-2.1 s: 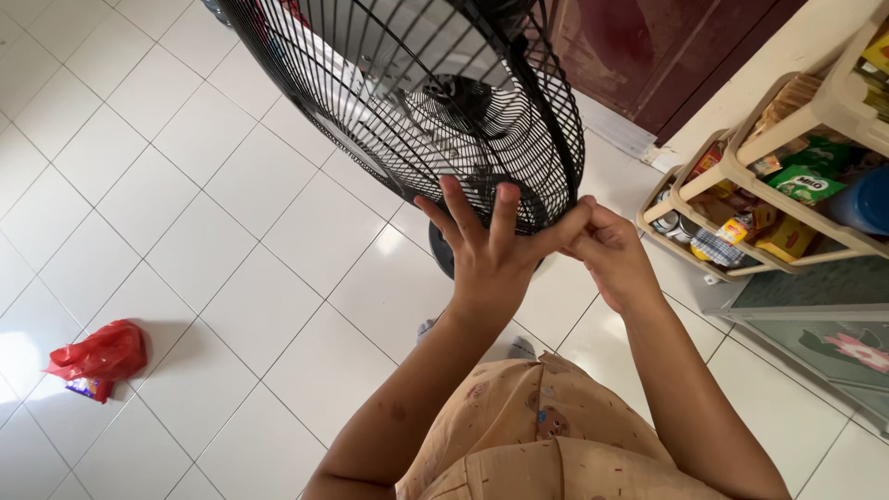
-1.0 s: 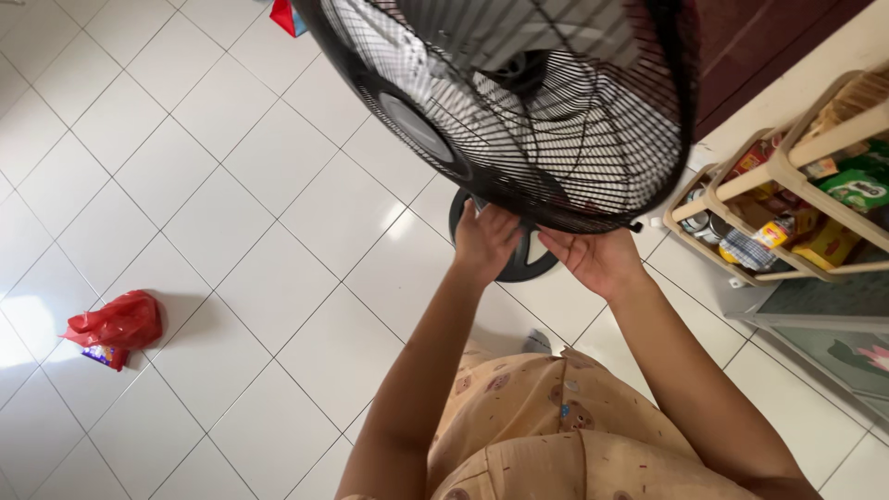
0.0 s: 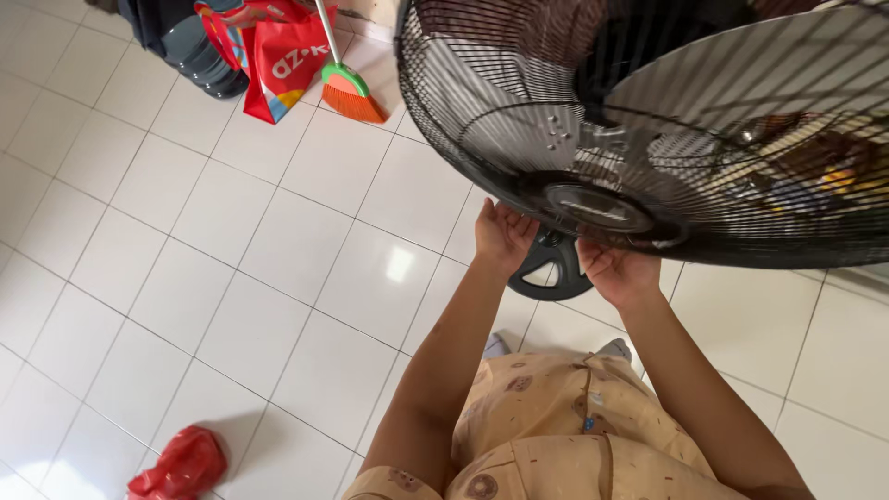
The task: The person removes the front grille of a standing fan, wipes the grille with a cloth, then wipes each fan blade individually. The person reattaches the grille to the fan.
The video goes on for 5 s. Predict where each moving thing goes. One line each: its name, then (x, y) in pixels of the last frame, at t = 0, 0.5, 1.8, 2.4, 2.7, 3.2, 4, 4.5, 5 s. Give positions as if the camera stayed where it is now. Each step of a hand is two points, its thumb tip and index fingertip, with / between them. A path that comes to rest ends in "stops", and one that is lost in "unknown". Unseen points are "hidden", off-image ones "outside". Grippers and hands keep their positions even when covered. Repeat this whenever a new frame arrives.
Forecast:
black wire front fan grille: (604, 187) (598, 199) (562, 192) (582, 150) (588, 145) (589, 151) (532, 198) (526, 201) (505, 209)
black standing fan with pale blades: (625, 76) (608, 91) (552, 88) (529, 39) (529, 39) (529, 39) (545, 91) (550, 80) (524, 82)
left hand: (488, 200)/(521, 192) (452, 173)/(463, 170) (352, 125)/(375, 116) (340, 89)/(348, 78) (337, 88)/(346, 80) (332, 86)/(342, 84) (316, 145)/(323, 108) (300, 136)/(307, 106) (301, 137)/(294, 115)
right hand: (632, 211)/(605, 209) (554, 207)/(522, 203) (366, 276)/(369, 270) (332, 84)/(339, 56) (331, 74)/(338, 62) (282, 16)/(307, 21) (834, 205)/(804, 164) (783, 170)/(836, 167) (704, 152)/(879, 84)

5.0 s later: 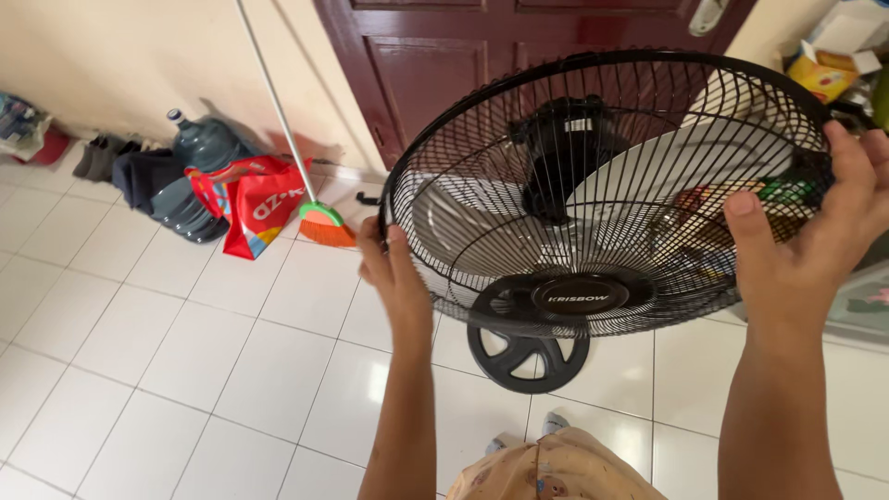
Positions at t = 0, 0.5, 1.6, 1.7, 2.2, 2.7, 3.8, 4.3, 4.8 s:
black wire front fan grille: (583, 264) (576, 266) (543, 281) (537, 287) (570, 326) (602, 345) outside outside outside
black standing fan with pale blades: (558, 174) (545, 165) (518, 183) (548, 183) stops
left hand: (395, 235)/(379, 220) (350, 208)/(368, 240) (311, 239)/(337, 225) (306, 237)/(335, 235) (371, 260)/(379, 291) (399, 285)/(404, 321) (816, 288)/(810, 273) outside outside
right hand: (728, 200)/(830, 144) (873, 162)/(842, 158) (849, 127)/(813, 151) (880, 141)/(829, 149) (855, 227)/(860, 208) (837, 297)/(824, 299) outside outside outside

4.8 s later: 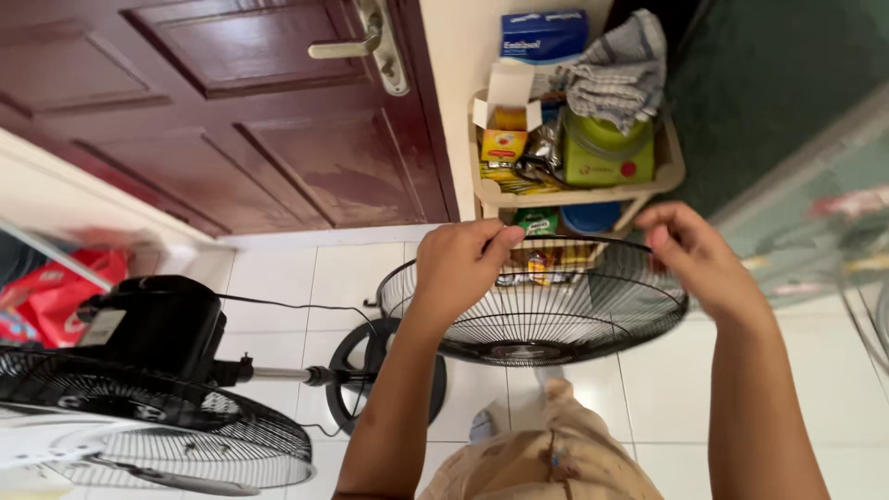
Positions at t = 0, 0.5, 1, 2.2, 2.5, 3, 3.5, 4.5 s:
black wire front fan grille: (531, 317) (493, 275) (398, 355) outside outside outside outside outside
grey checked cloth: (618, 76) (604, 99) (544, 149) (255, 496) (142, 499) outside outside outside
left hand: (522, 229)/(499, 250) (440, 217)/(443, 249) (327, 334)/(354, 357) outside outside outside outside outside
right hand: (650, 232)/(640, 224) (623, 109)/(626, 93) (494, 176)/(488, 162) outside outside outside outside outside

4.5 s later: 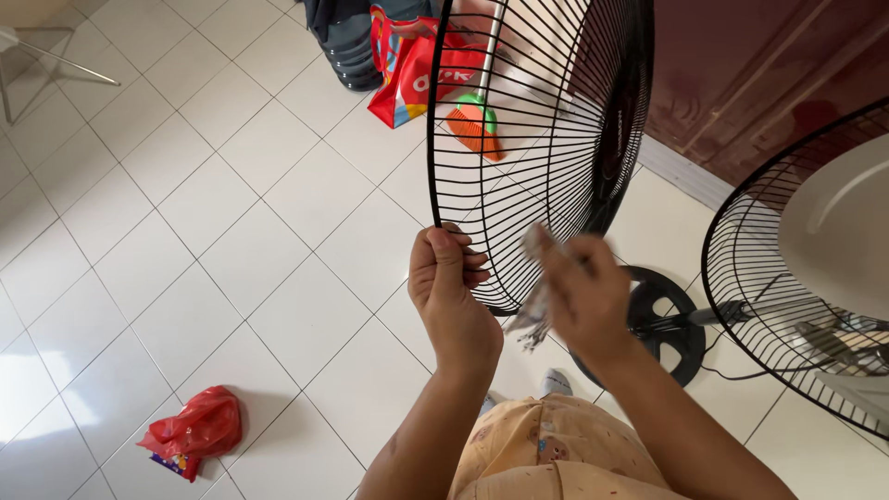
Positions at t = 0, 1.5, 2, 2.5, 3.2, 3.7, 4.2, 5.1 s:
black wire front fan grille: (556, 132) (543, 158) (547, 148) (535, 157) (528, 162) (537, 172) (538, 173) (503, 210)
grey checked cloth: (535, 299) (561, 295) (537, 305) (564, 289) (551, 283) (567, 254) (563, 250) (659, 212)
left hand: (436, 234)/(461, 240) (420, 248)/(445, 256) (423, 251)/(450, 259) (414, 257)/(439, 264) (411, 271)/(438, 280) (388, 288)/(416, 301) (387, 291)/(413, 306) (292, 307)/(330, 306)
right hand: (564, 259)/(555, 231) (573, 251)/(554, 235) (551, 220)/(560, 223) (560, 197)/(571, 210) (562, 159)/(575, 173) (580, 136)/(600, 159) (577, 131)/(594, 144) (691, 65)/(663, 112)

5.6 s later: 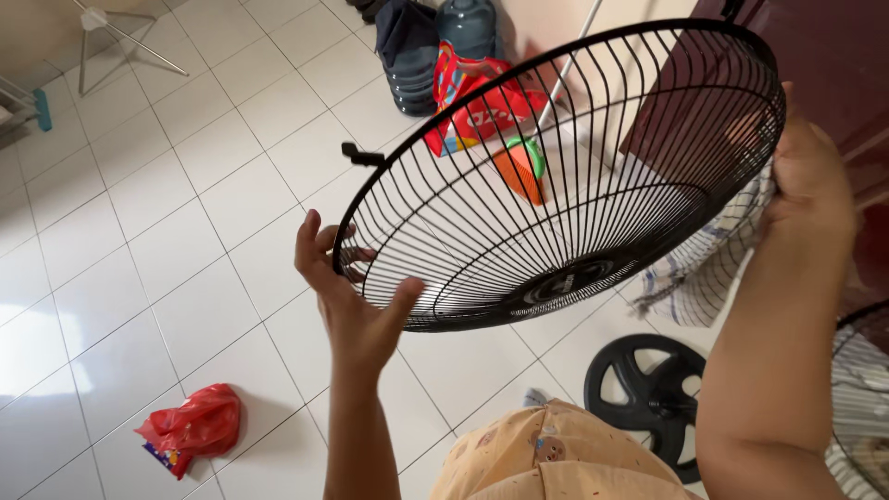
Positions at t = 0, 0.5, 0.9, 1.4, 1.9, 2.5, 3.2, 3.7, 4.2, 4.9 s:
black wire front fan grille: (558, 208) (583, 216) (609, 181) (571, 167) (571, 171) (613, 178) (619, 167) (600, 157) (577, 146) (565, 143)
grey checked cloth: (708, 264) (754, 248) (730, 200) (584, 286) (576, 278) (604, 248) (582, 261) (566, 253) (524, 257) (536, 277)
left hand: (414, 273)/(318, 224) (439, 248)/(398, 244) (459, 210)/(416, 232) (443, 208)/(408, 234) (438, 210)/(401, 239) (455, 227)/(418, 247) (463, 236)/(421, 255) (458, 226)/(425, 249) (445, 216)/(432, 243) (444, 212)/(434, 244)
right hand: (788, 82)/(743, 114) (807, 79)/(776, 109) (775, 110)/(806, 118) (630, 215)/(614, 204) (622, 210)/(601, 190) (681, 164)/(671, 159) (630, 179)/(632, 168) (592, 199)/(588, 184) (534, 229)/(532, 210) (560, 220)/(561, 209)

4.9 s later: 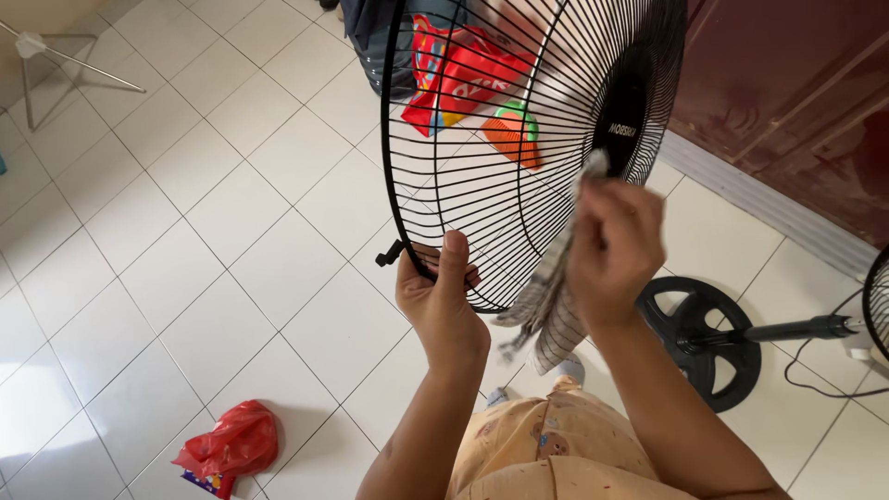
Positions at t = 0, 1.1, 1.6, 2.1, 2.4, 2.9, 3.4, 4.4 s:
black wire front fan grille: (556, 132) (544, 139) (551, 234) (518, 244) (518, 236) (511, 246) (495, 268) (495, 268)
grey checked cloth: (553, 285) (546, 293) (555, 321) (549, 318) (548, 323) (553, 327) (554, 318) (873, 452)
left hand: (448, 234)/(441, 267) (466, 225)/(456, 254) (537, 287)/(526, 286) (532, 300)/(532, 298) (529, 305)/(531, 303) (523, 328)/(523, 326) (548, 327)/(543, 323) outside/(864, 403)
right hand: (568, 221)/(568, 210) (568, 242)/(558, 217) (570, 287)/(568, 278) (562, 294)/(554, 300) (556, 304)/(551, 310) (537, 313)/(541, 317) (573, 315)/(570, 320) outside

